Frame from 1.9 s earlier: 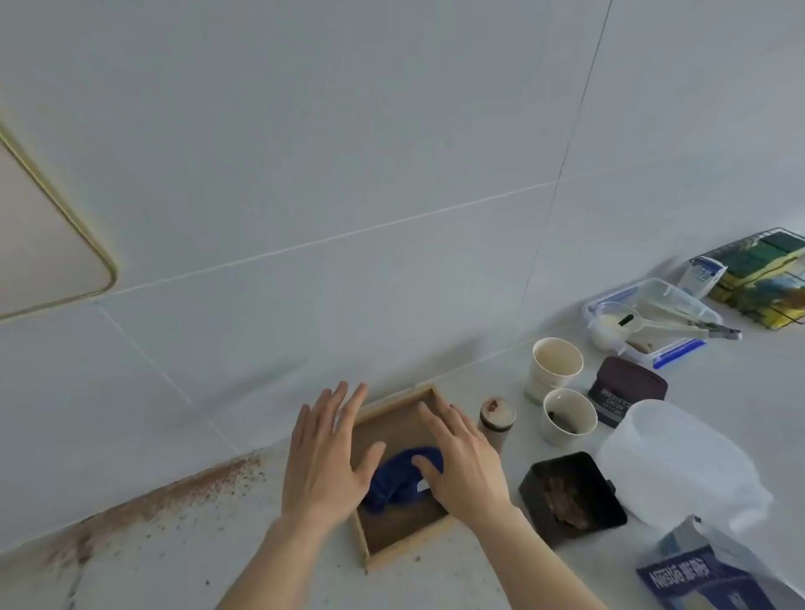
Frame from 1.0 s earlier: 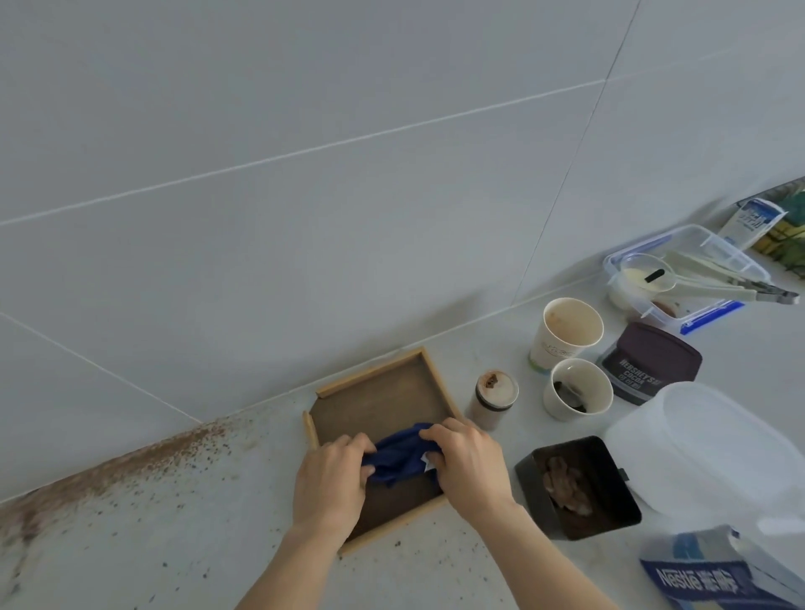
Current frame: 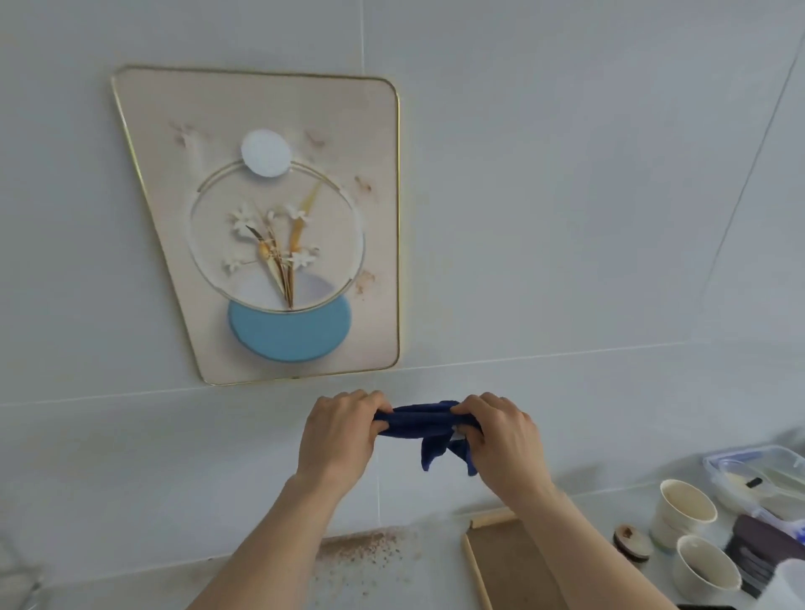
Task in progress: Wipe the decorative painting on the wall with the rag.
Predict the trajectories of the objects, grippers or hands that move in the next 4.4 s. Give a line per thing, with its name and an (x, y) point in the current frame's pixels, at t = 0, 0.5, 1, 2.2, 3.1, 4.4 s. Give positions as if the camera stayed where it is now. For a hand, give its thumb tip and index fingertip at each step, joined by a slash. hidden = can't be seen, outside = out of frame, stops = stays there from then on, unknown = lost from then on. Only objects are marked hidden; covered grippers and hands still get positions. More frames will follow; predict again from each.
dark blue rag: (428, 424) (361, 345) (374, 333) (384, 260) (378, 336) (380, 276)
left hand: (382, 409)/(389, 405) (307, 341)/(310, 333) (341, 330)/(360, 309) (325, 264)/(320, 221) (334, 269)/(318, 218) (327, 250)/(282, 184)
right hand: (474, 433)/(460, 421) (408, 337)/(389, 320) (378, 306)/(390, 295) (383, 277)/(377, 287) (380, 344)/(360, 317) (401, 304)/(369, 290)

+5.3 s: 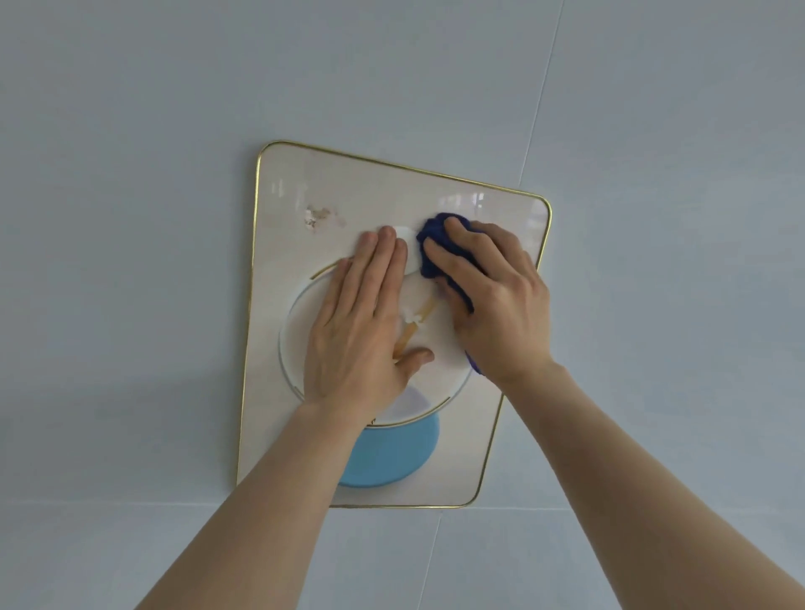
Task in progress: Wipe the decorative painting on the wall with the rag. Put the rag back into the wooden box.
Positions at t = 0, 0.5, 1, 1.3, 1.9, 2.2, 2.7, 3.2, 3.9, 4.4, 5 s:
dark blue rag: (443, 244) (458, 258) (453, 318) (451, 394) (311, 207) (342, 192) (321, 255) (307, 219) (411, 275) (425, 547) (459, 552)
left hand: (425, 349)/(386, 240) (427, 348)/(388, 240) (429, 341)/(390, 238) (406, 340)/(377, 238) (349, 328)/(254, 206) (342, 331)/(252, 206) (344, 329)/(252, 205) (335, 320)/(249, 204) (341, 332)/(250, 204) (319, 382)/(275, 271) (444, 525)/(447, 484)
right hand: (452, 267)/(438, 240) (467, 277)/(451, 255) (460, 340)/(446, 315) (447, 400)/(434, 368) (320, 235)/(301, 211) (357, 216)/(338, 199) (335, 284)/(307, 269) (314, 251)/(289, 229) (413, 304)/(402, 278) (405, 489)/(384, 470) (494, 514)/(483, 486)

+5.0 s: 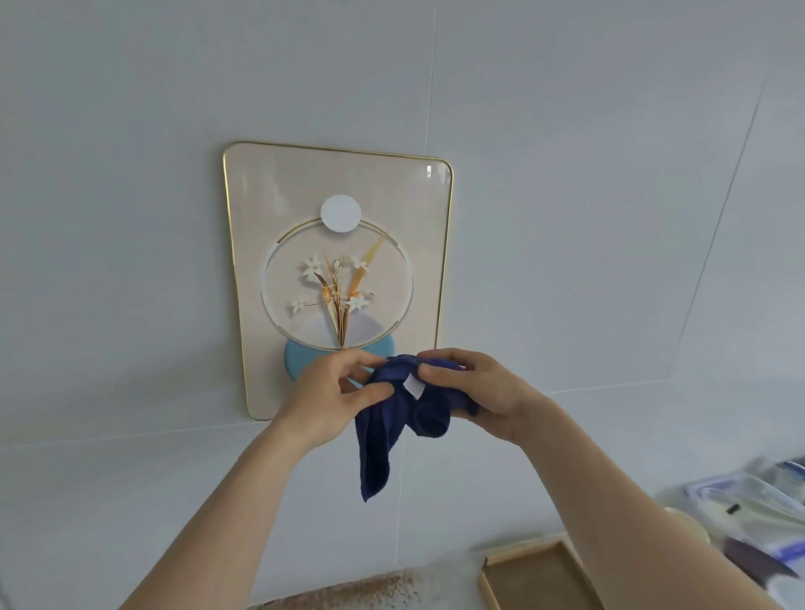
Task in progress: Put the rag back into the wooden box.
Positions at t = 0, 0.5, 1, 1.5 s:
dark blue rag: (400, 402) (524, 462) (567, 565) outside
left hand: (388, 387)/(389, 365) (496, 446)/(505, 445) (534, 549)/(545, 539) outside/(545, 606)
right hand: (418, 374)/(415, 366) (546, 465)/(554, 456) (590, 568)/(585, 560) outside/(569, 601)

